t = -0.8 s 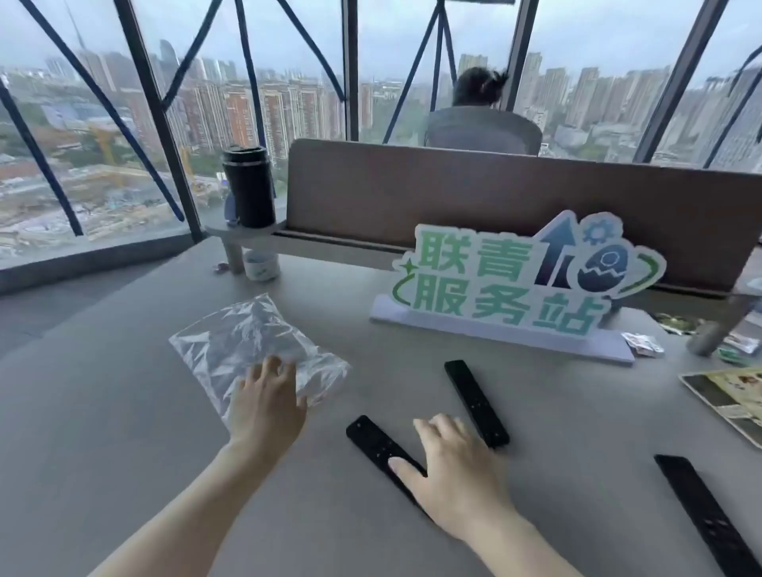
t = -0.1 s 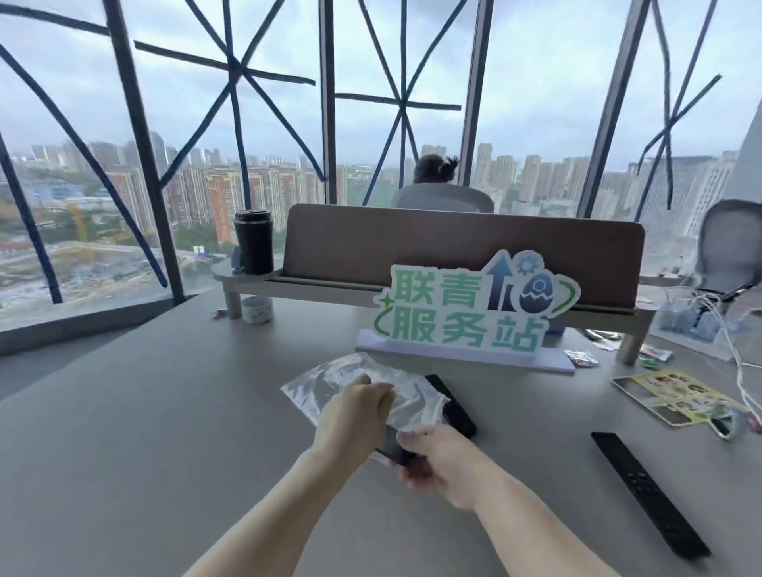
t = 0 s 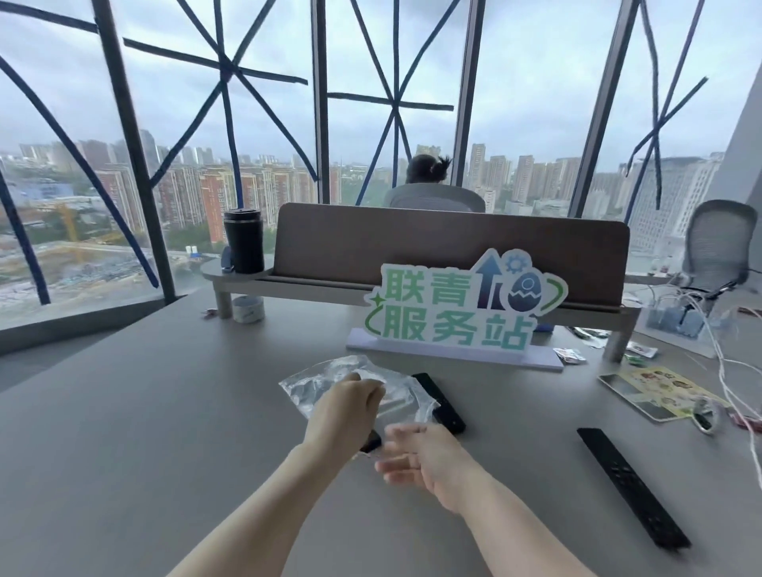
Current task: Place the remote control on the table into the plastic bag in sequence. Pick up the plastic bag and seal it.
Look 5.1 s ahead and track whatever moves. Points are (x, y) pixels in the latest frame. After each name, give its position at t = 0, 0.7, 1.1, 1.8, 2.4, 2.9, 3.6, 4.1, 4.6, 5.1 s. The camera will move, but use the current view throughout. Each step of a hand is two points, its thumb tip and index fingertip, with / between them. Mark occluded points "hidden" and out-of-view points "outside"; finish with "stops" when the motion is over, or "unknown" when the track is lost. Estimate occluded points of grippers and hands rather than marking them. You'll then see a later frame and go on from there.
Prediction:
clear plastic zip bag: (357, 395) (361, 415) (389, 408) (391, 426) (386, 427) (384, 428) (469, 419) (553, 457) (541, 441) (533, 441)
black remote control: (364, 437) (347, 420) (370, 423) (379, 426) (379, 442) (366, 432) hidden hidden hidden hidden
black remote control: (439, 402) (457, 407) (486, 451) (402, 418) hidden hidden hidden hidden hidden hidden
long black remote control: (631, 485) (631, 485) (631, 485) (620, 480) (411, 433) (408, 426) hidden hidden hidden hidden
left hand: (379, 386)/(365, 412) (372, 413)/(382, 413) (442, 385)/(447, 378) (431, 417)/(436, 411) (411, 419)/(415, 425) (359, 467)/(376, 432) (390, 320)/(394, 299) (457, 327)/(463, 337) (498, 312)/(498, 322) (476, 309)/(483, 324)
right hand: (393, 439)/(385, 439) (464, 410)/(468, 429) (509, 453)/(520, 475) (629, 496)/(656, 525) (460, 453)/(450, 453) (475, 430)/(461, 420) (531, 285)/(533, 308) (554, 309)/(554, 289) (512, 316)/(517, 322) (515, 309)/(519, 324)

